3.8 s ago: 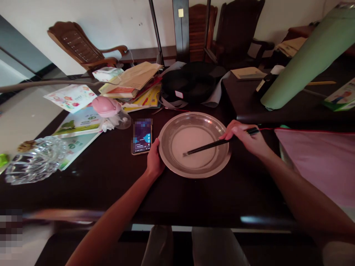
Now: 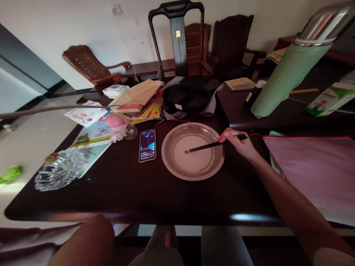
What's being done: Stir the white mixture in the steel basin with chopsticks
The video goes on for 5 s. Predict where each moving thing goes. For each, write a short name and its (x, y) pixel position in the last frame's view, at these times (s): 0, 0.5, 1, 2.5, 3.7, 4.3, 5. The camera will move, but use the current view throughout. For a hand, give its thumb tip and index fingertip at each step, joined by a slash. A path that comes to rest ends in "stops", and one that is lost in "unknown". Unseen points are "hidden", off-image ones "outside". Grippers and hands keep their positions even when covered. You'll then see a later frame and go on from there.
pair of black chopsticks: (216, 144) (222, 139) (219, 149) (223, 139) (213, 150) (223, 140) (218, 151)
right hand: (227, 133)/(222, 142) (226, 132)/(222, 141) (228, 136)/(224, 145) (232, 132)/(227, 140) (224, 141)/(221, 148) (231, 133)/(226, 142) (227, 139)/(223, 148)

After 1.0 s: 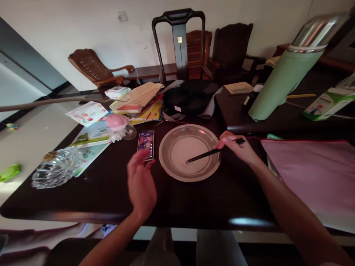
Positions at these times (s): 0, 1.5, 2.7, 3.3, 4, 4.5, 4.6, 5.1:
pair of black chopsticks: (215, 151) (220, 141) (209, 152) (220, 142) (214, 152) (210, 151) (216, 145) (223, 143)
left hand: (148, 160)/(148, 153) (161, 150)/(166, 149) stops

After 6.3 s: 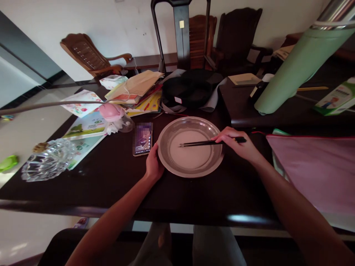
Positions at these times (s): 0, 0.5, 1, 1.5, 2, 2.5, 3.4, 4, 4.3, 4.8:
pair of black chopsticks: (212, 143) (221, 139) (230, 139) (230, 142) (217, 146) (213, 145) (213, 141) (231, 140) (220, 139) (227, 139)
right hand: (224, 135)/(219, 142) (231, 130)/(225, 140) (236, 126)/(230, 138) (236, 127)/(230, 140) (227, 133)/(222, 144) (225, 134)/(220, 143) (225, 133)/(220, 142) (237, 126)/(231, 138) (230, 130)/(224, 139) (235, 127)/(228, 138)

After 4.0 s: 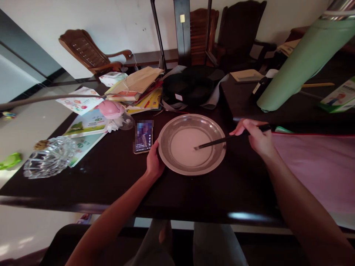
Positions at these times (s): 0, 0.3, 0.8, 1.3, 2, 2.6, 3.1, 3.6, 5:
pair of black chopsticks: (232, 137) (221, 136) (228, 136) (228, 140) (221, 136) (226, 141) (215, 142) (217, 139) (230, 140)
right hand: (238, 123)/(232, 136) (231, 127)/(225, 137) (236, 124)/(229, 135) (235, 125)/(229, 138) (232, 127)/(226, 137) (234, 126)/(228, 139) (228, 131)/(222, 141) (228, 130)/(222, 139) (237, 124)/(230, 137)

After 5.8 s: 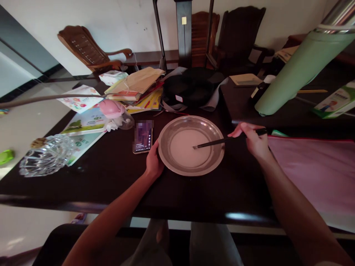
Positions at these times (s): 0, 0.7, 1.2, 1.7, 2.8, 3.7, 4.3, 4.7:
pair of black chopsticks: (230, 140) (217, 139) (228, 139) (229, 141) (218, 138) (227, 138) (222, 146) (225, 145)
right hand: (237, 126)/(230, 138) (227, 132)/(222, 140) (234, 128)/(228, 139) (235, 127)/(229, 139) (228, 131)/(222, 139) (234, 126)/(228, 137) (231, 131)/(225, 143) (233, 129)/(227, 142)

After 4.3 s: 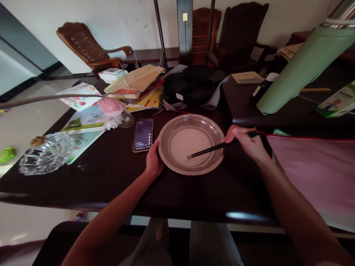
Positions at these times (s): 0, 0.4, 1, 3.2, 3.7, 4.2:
pair of black chopsticks: (223, 145) (226, 144) (215, 139) (227, 141) (226, 145) (218, 147)
right hand: (232, 130)/(226, 142) (234, 128)/(228, 141) (227, 131)/(221, 140) (233, 129)/(228, 140) (232, 132)/(229, 143) (228, 136)/(224, 146)

